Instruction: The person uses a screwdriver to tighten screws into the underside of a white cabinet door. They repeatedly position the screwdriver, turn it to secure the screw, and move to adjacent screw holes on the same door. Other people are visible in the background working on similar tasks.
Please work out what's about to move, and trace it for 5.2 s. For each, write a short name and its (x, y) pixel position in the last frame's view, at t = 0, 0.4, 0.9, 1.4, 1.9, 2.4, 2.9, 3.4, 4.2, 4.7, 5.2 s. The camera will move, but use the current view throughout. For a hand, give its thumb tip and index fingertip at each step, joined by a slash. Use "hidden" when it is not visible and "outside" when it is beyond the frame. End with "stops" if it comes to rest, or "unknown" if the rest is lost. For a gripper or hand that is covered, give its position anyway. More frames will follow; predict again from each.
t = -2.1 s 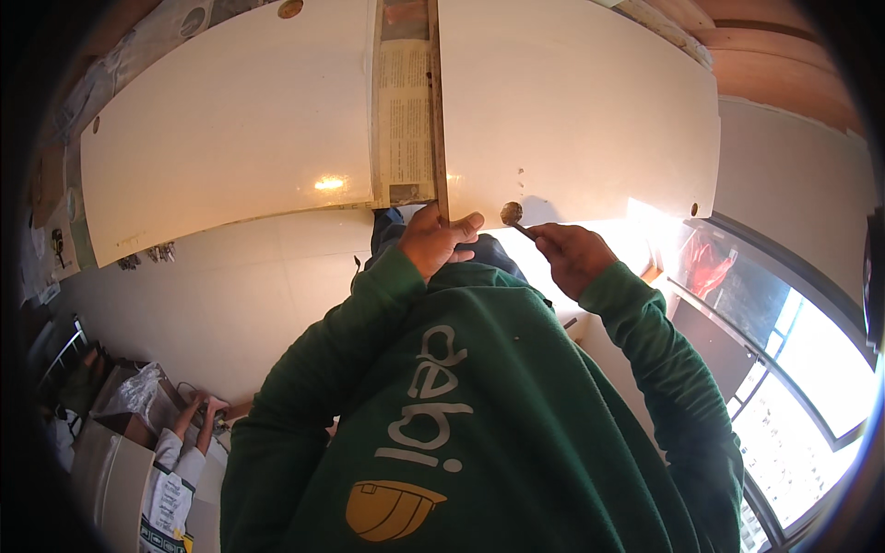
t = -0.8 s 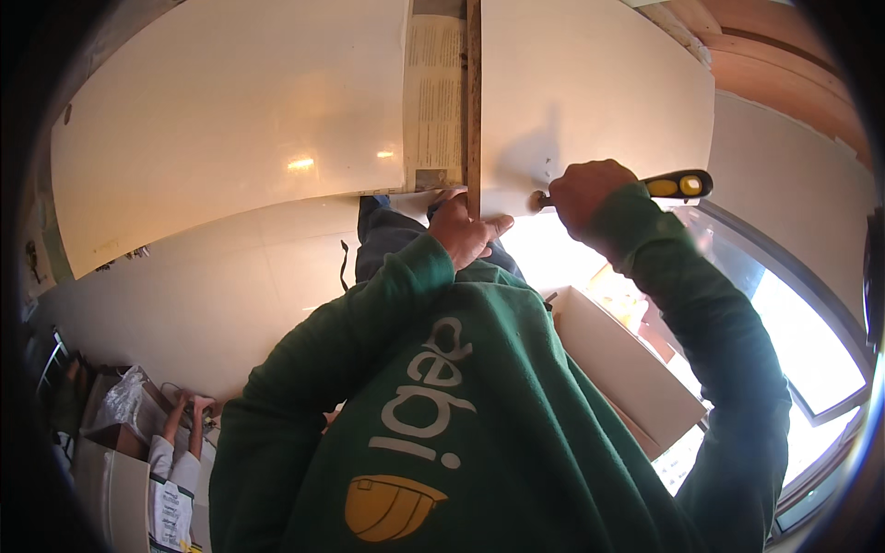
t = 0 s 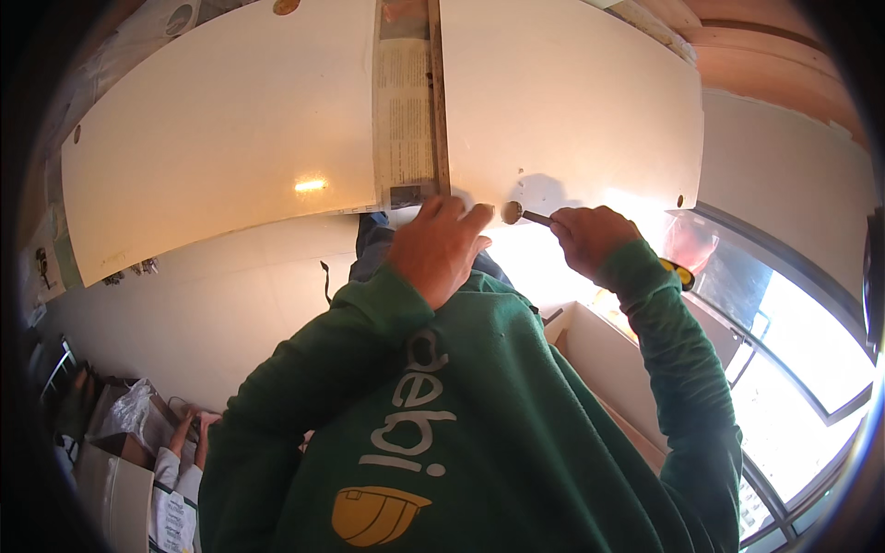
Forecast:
chisel-like tool with black and yellow handle: (603, 245) (585, 246) (574, 230) (602, 213) (607, 206) (597, 188) (606, 194) (599, 166) (605, 174) (608, 192) (620, 174)
left hand: (487, 249)/(479, 210) (454, 216)/(410, 209) (521, 228)/(497, 214) (525, 216)/(511, 203) (543, 222)/(511, 195) (541, 201)/(518, 190) (540, 200)/(518, 189) (540, 199)/(519, 188) (540, 197)/(517, 186) (536, 197)/(515, 189) (537, 194)/(512, 182)
right hand: (560, 228)/(561, 229) (541, 232)/(537, 218) (542, 226)/(562, 229) (556, 218)/(567, 214) (553, 205)/(572, 202) (547, 200)/(565, 194) (553, 201)/(573, 193) (542, 190)/(559, 177) (544, 193)/(566, 185) (555, 203)/(571, 196) (558, 183)/(575, 175)

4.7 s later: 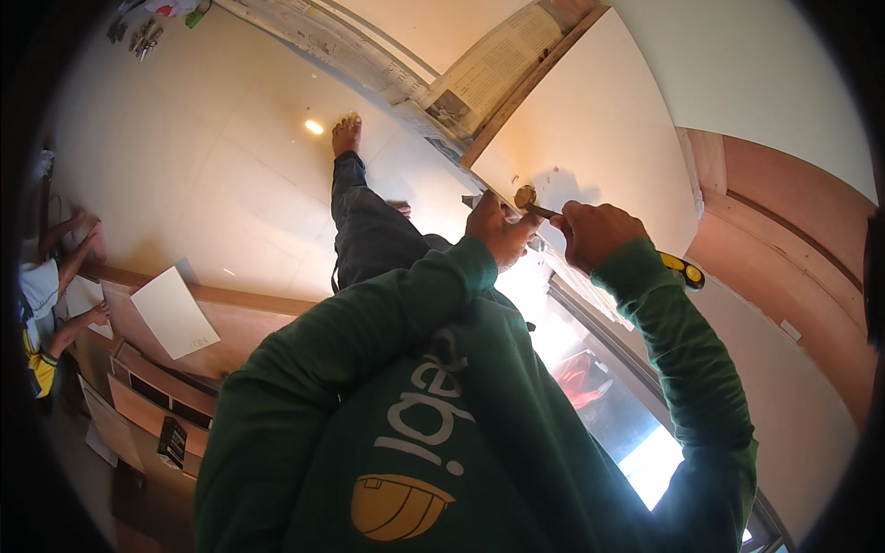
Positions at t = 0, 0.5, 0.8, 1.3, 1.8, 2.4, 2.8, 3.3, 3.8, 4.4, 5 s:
chisel-like tool with black and yellow handle: (615, 243) (637, 233) (625, 239) (628, 215) (603, 227) (603, 255) (605, 261) (581, 263) (597, 277) (551, 285) (565, 310)
left hand: (544, 215)/(522, 202) (543, 215)/(522, 196) (542, 217)/(520, 198) (544, 216)/(531, 199) (544, 219)/(524, 191) (521, 182)/(490, 196) (524, 182)/(508, 199) (523, 183)/(512, 191) (507, 159)/(475, 179) (514, 178)/(486, 195) (516, 179)/(481, 190)
right hand: (564, 225)/(578, 231) (580, 209)/(595, 215) (580, 225)/(585, 217) (565, 211)/(569, 204) (568, 213)/(580, 221) (572, 236)/(576, 223) (570, 238)/(573, 222) (552, 234)/(555, 233) (559, 247)/(562, 249) (537, 251)/(535, 264) (542, 269)/(545, 270)

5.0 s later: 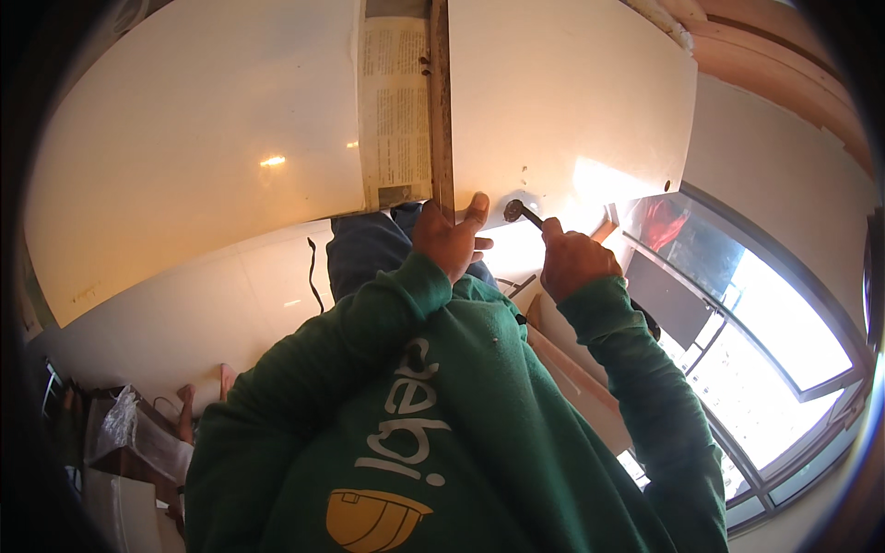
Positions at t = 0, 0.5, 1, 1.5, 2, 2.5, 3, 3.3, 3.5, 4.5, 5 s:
chisel-like tool with black and yellow handle: (588, 271) (556, 265) (558, 271) (558, 271) (569, 274) (595, 252) (588, 273) (590, 262) (594, 268) (543, 302) (545, 302)
left hand: (487, 195)/(468, 204) (490, 196)/(470, 204) (487, 200)/(469, 204) (484, 203)/(464, 204) (483, 203)/(466, 209) (485, 198)/(470, 209) (484, 199)/(471, 209) (483, 197)/(468, 204) (485, 198)/(470, 204) (470, 206)/(448, 208) (467, 205)/(446, 210)
right hand: (553, 245)/(558, 240) (529, 240)/(534, 243) (532, 246)/(532, 250) (532, 251)/(533, 255) (541, 249)/(545, 249) (577, 243)/(564, 215) (558, 260)/(536, 223) (555, 245)/(539, 219) (562, 251)/(544, 223) (526, 251)/(513, 226) (532, 250)/(506, 232)

